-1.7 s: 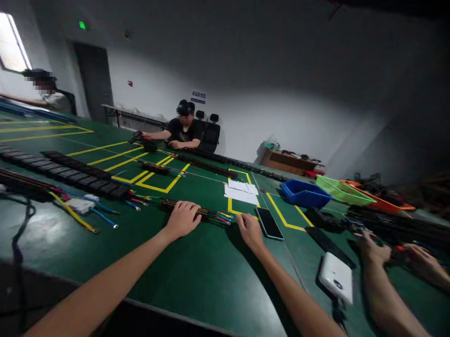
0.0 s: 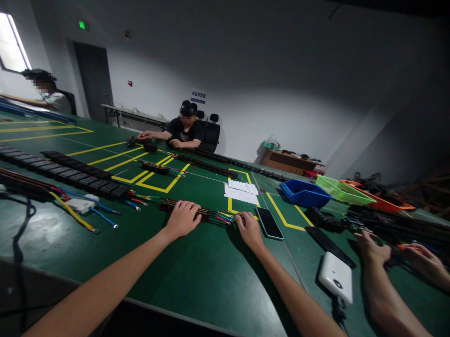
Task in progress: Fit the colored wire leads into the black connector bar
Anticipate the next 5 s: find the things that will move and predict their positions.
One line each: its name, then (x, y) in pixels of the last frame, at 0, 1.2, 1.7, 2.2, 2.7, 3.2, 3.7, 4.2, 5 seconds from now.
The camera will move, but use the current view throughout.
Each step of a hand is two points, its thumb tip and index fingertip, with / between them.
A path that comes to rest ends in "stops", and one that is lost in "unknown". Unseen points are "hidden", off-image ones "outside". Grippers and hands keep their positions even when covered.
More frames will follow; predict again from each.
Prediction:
right hand: (237, 215)/(235, 218) (238, 214)/(234, 219) (237, 215)/(232, 218) (237, 215)/(234, 220) (235, 219)/(233, 222) (238, 217)/(236, 223) (235, 219)/(235, 219) (231, 220)/(230, 226) (229, 222)/(227, 215)

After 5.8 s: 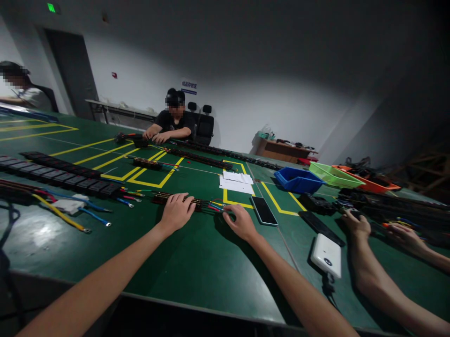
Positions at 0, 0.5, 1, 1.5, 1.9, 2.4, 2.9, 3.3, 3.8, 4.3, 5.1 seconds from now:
right hand: (225, 214)/(222, 210) (223, 216)/(222, 209) (225, 214)/(221, 213) (223, 217)/(220, 215) (223, 217)/(220, 216) (224, 212)/(221, 209) (229, 211)/(226, 209) (231, 207)/(229, 201) (232, 207)/(229, 200) (232, 208)/(229, 206) (233, 207)/(230, 202)

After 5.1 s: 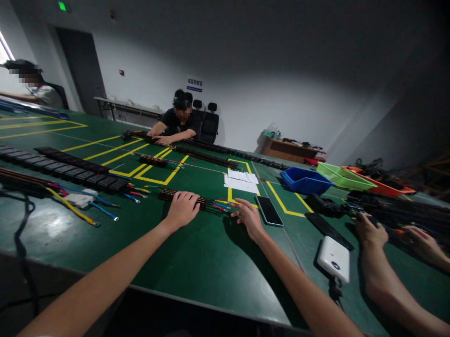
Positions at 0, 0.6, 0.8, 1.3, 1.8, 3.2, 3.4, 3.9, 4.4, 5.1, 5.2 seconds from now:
right hand: (238, 205)/(235, 200) (238, 207)/(235, 202) (237, 208)/(235, 203) (236, 209)/(233, 204) (236, 208)/(234, 205) (229, 213)/(223, 214) (231, 210)/(227, 213) (236, 208)/(231, 211) (233, 210)/(229, 202) stops

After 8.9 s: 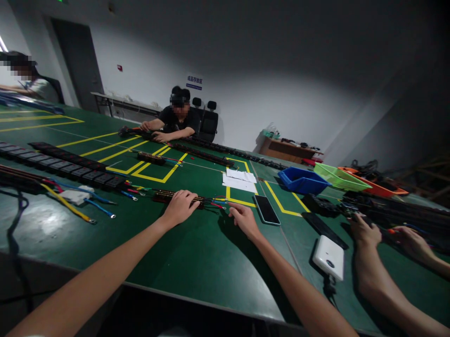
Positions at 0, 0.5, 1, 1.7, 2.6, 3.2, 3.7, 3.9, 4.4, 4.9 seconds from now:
right hand: (231, 208)/(227, 204) (233, 207)/(229, 207) (227, 213)/(221, 215) (231, 209)/(226, 204) (231, 213)/(226, 207) (232, 211)/(231, 199) (231, 208)/(229, 205) stops

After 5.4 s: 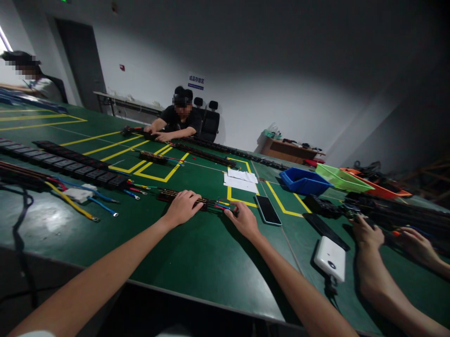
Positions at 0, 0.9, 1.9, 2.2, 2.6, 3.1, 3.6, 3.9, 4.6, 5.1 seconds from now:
left hand: (203, 203)/(201, 200) (203, 203)/(201, 200) (203, 203)/(202, 200) (202, 204)/(201, 200) (203, 203)/(201, 200) (202, 204)/(201, 200) (200, 203)/(201, 199) (201, 201)/(200, 200) (199, 199)/(201, 195) (190, 185)/(192, 182)
right hand: (227, 210)/(230, 205) (227, 212)/(229, 203) (228, 210)/(229, 205) (228, 210)/(229, 208) (227, 210)/(228, 209) (227, 211)/(228, 206) (225, 208)/(225, 202) (227, 207)/(227, 203) (229, 204)/(232, 214) (238, 203)/(238, 213)

